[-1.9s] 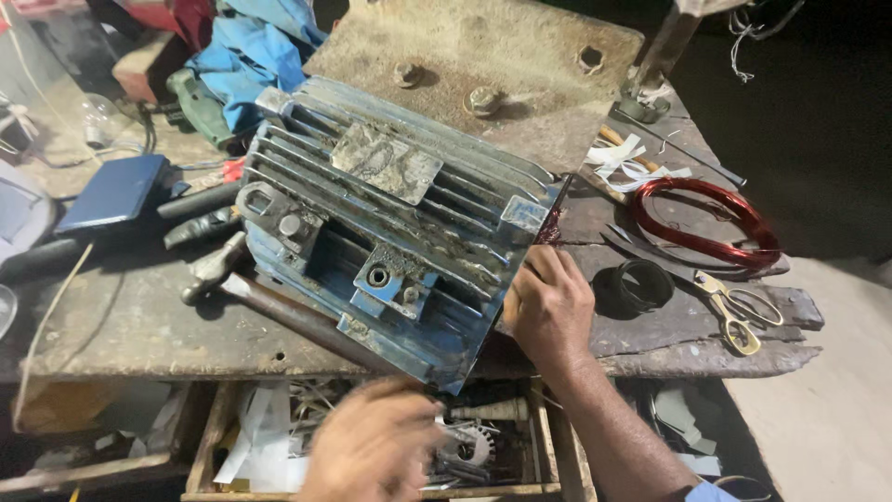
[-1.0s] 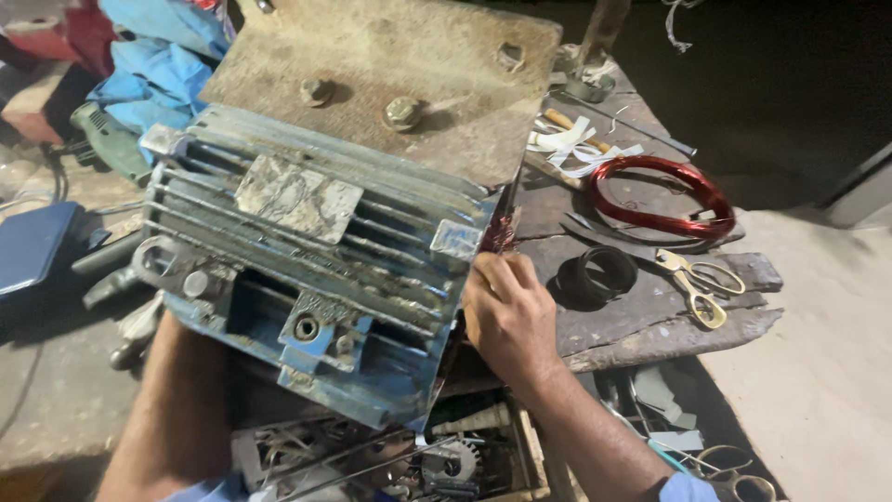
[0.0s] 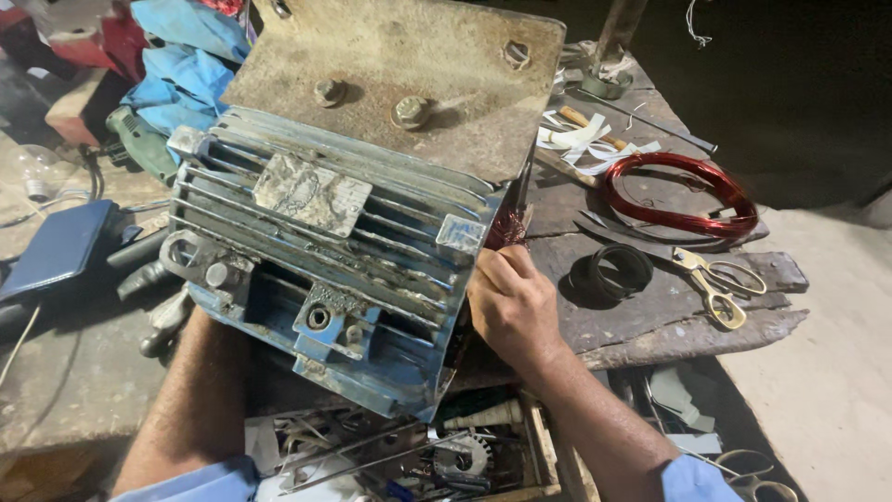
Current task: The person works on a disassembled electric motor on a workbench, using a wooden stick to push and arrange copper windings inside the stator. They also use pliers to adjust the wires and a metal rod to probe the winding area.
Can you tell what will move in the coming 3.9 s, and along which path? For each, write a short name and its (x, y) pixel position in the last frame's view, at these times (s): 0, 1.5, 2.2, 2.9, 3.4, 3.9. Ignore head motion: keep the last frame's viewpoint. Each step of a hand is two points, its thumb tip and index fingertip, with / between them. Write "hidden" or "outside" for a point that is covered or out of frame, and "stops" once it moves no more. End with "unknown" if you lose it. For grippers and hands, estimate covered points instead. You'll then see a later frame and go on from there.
right hand: (477, 290)/(474, 284) (484, 274)/(491, 265) (476, 277)/(486, 268) (501, 288)/(501, 290) (521, 276)/(522, 275) (730, 486)/(714, 432)

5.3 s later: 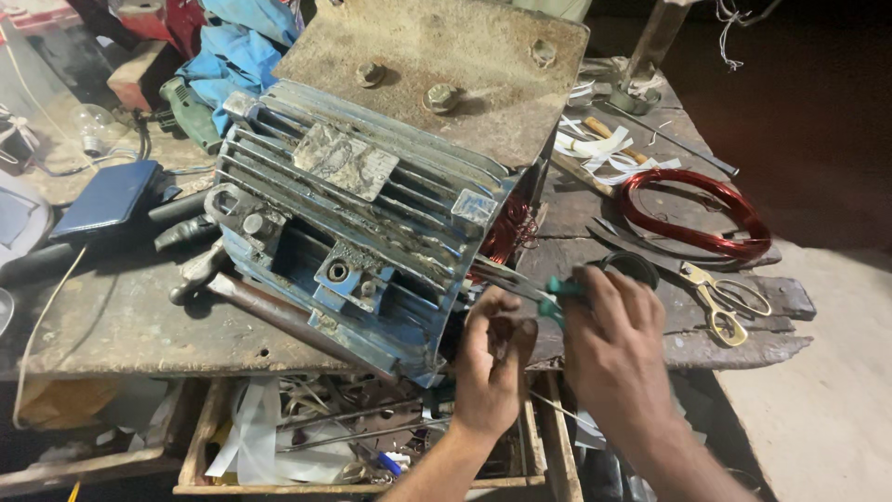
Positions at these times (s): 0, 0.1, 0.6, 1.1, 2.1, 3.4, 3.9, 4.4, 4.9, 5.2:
teal-handled pliers: (544, 296) (531, 284) (525, 276) (528, 280) (526, 282) (577, 300) (660, 387) (664, 421) (691, 463) (691, 463)
thin pale stick: (491, 271) (491, 271) (492, 263) (497, 265) (496, 265) (499, 268) (547, 326) (623, 166) (588, 221) (588, 221)
curled dark insulation strip: (630, 268) (630, 268) (630, 268) (630, 268) (630, 268) (630, 268) (630, 268) (630, 268) (641, 272) (647, 331)
left hand: (525, 326)/(508, 296) (522, 322)/(496, 281) (522, 320)/(484, 266) (526, 323)/(484, 269) (533, 331)/(486, 270) (535, 336)/(501, 277) (569, 327)/(572, 321) (631, 237)/(620, 173) (643, 272)/(637, 266) (648, 341)/(643, 326)
right hand: (568, 330)/(567, 305) (567, 318)/(562, 284) (561, 320)/(559, 279) (563, 318)/(557, 283) (556, 323)/(557, 286) (619, 342)/(595, 307) (674, 429)/(673, 401) (667, 453)/(677, 445) (710, 395)/(705, 377) (657, 357)/(637, 337)

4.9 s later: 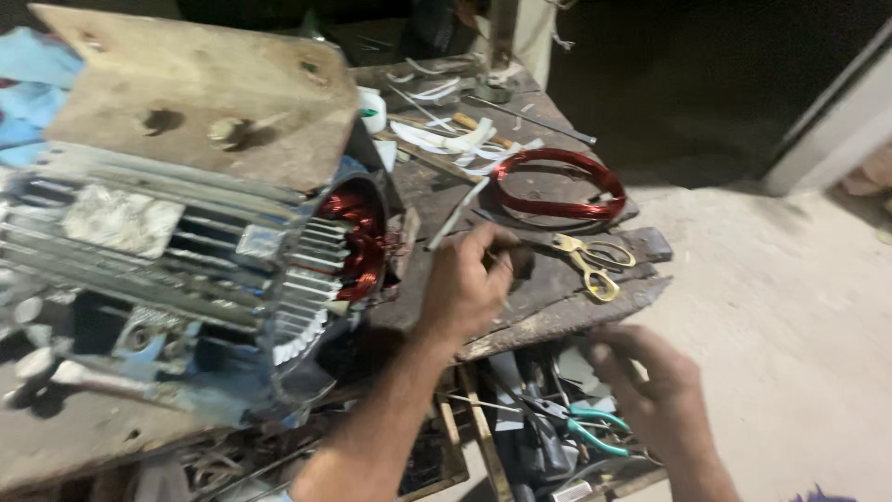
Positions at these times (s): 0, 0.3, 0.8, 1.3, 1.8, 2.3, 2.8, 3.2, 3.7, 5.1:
curled dark insulation strip: (513, 255) (515, 316) (485, 378) (468, 383) (458, 399) (420, 364) (450, 268) (450, 251) stops
thin metal rod: (272, 499) (272, 499) (272, 499) (272, 499) (272, 499) (272, 499) (272, 499) (313, 458) (441, 447) (447, 324)
left hand: (514, 254)/(509, 250) (513, 327)/(504, 314) (459, 392)/(476, 377) (453, 422)/(462, 392) (438, 424)/(444, 406) (400, 412)/(391, 394) (451, 378)/(443, 329) (297, 494)/(283, 484) (395, 492)/(411, 448) (424, 334)/(427, 302)
right hand: (596, 357)/(593, 340) (530, 339)/(512, 322) (504, 389)/(511, 379) (489, 429)/(477, 385) (471, 419)/(460, 396) (572, 387)/(573, 374) (574, 422)/(574, 402) (518, 456)/(516, 435) (491, 451)/(464, 418) (492, 340)/(484, 322)

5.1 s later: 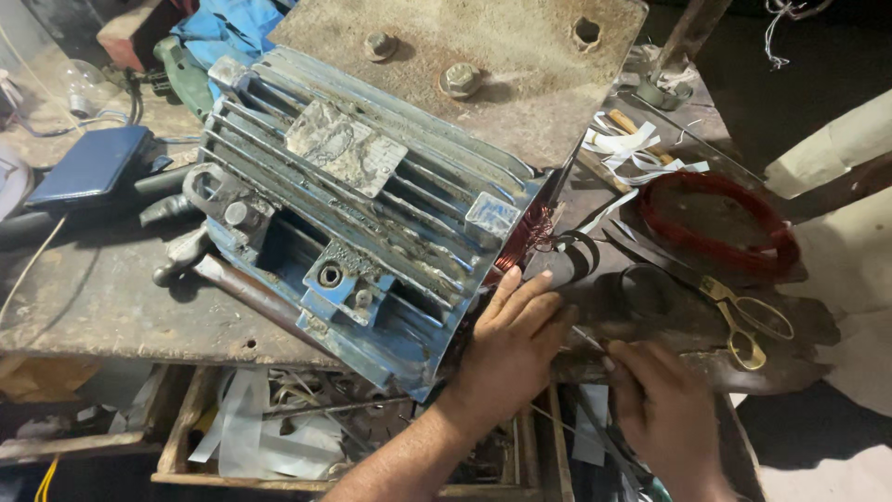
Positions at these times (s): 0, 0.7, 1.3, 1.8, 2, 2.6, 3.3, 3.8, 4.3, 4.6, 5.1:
thin metal rod: (584, 336) (574, 329) (570, 315) (553, 298) (554, 300) (547, 301) (549, 298) (549, 303) (561, 302) stops
left hand: (557, 338)/(570, 308) (550, 321)/(561, 303) (550, 313)/(558, 294) (563, 307)/(548, 288) (552, 297)/(534, 290) (525, 289)/(534, 278) (539, 293)/(535, 274) (534, 290)/(536, 276) (519, 277)/(543, 275) (560, 279)/(555, 290) (571, 286)/(551, 289)
right hand: (617, 367)/(614, 345) (605, 353)/(603, 339) (601, 336)/(601, 324) (589, 321)/(595, 316) (586, 327)/(596, 323) (584, 334)/(596, 327) (582, 326)/(597, 323) (583, 331)/(595, 329) (612, 338)/(624, 335) (615, 335)/(629, 330) (619, 335)/(629, 334)

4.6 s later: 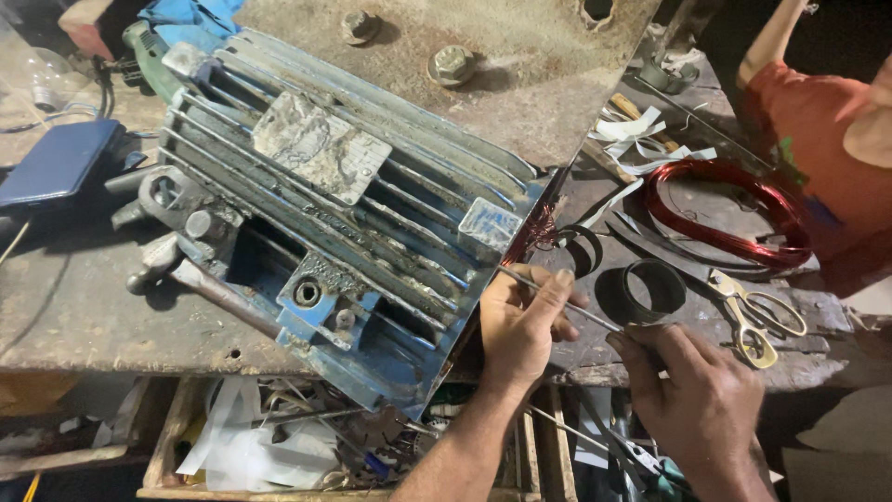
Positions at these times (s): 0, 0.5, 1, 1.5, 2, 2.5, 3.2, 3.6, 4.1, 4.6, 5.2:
thin metal rod: (563, 301) (565, 303) (562, 305) (565, 309) (567, 307) (565, 307) (563, 314) (566, 318) (567, 318) (569, 310) (649, 198)
left hand: (560, 276)/(554, 288) (572, 284)/(550, 286) (571, 288)/(552, 291) (569, 285)/(557, 295) (567, 284)/(553, 291) (567, 283)/(553, 287) (570, 285)/(552, 290) (570, 288)/(551, 291) (571, 288)/(551, 288) (578, 289)/(564, 289) (657, 397)/(624, 385)
right hand: (620, 336)/(634, 331) (623, 335)/(634, 334) (622, 342)/(637, 341) (629, 345)/(647, 350) (630, 346)/(651, 349) (628, 342)/(644, 345) (618, 353)/(637, 351) (617, 355)/(636, 355) (615, 353)/(632, 353) (633, 357)/(656, 361) (669, 216)/(673, 205)

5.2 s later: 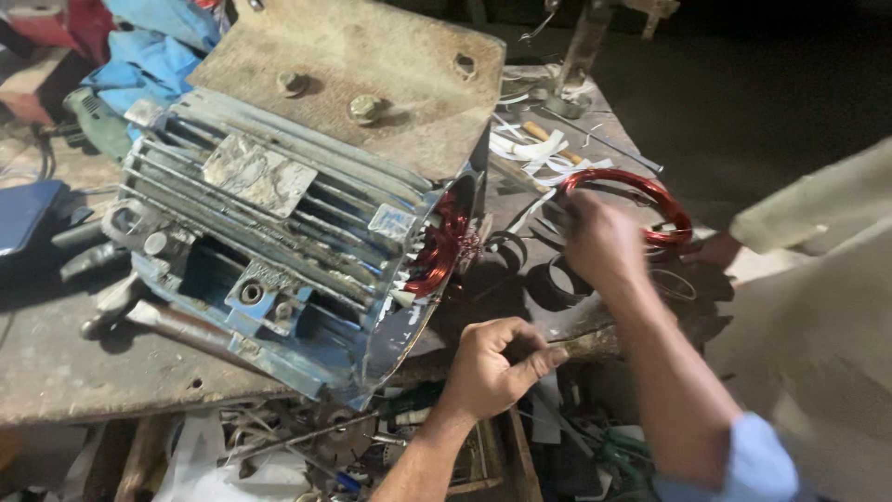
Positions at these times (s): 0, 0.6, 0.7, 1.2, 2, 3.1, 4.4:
curled dark insulation strip: (507, 254) (506, 247) (503, 252) (551, 298) (543, 378) (490, 417) (486, 437)
thin metal rod: (549, 204) (522, 209) stops
left hand: (563, 357)/(542, 354) (558, 358)/(541, 351) (559, 359)/(543, 355) (524, 354)/(519, 325) (506, 397)/(511, 363) (470, 441)/(479, 416) (462, 454)/(471, 433)
right hand: (568, 217)/(571, 208) (499, 239)/(514, 235) (499, 248)/(514, 241) (573, 309)/(574, 293) (586, 380)/(599, 351) (511, 438)/(508, 412) (497, 448)/(502, 421)

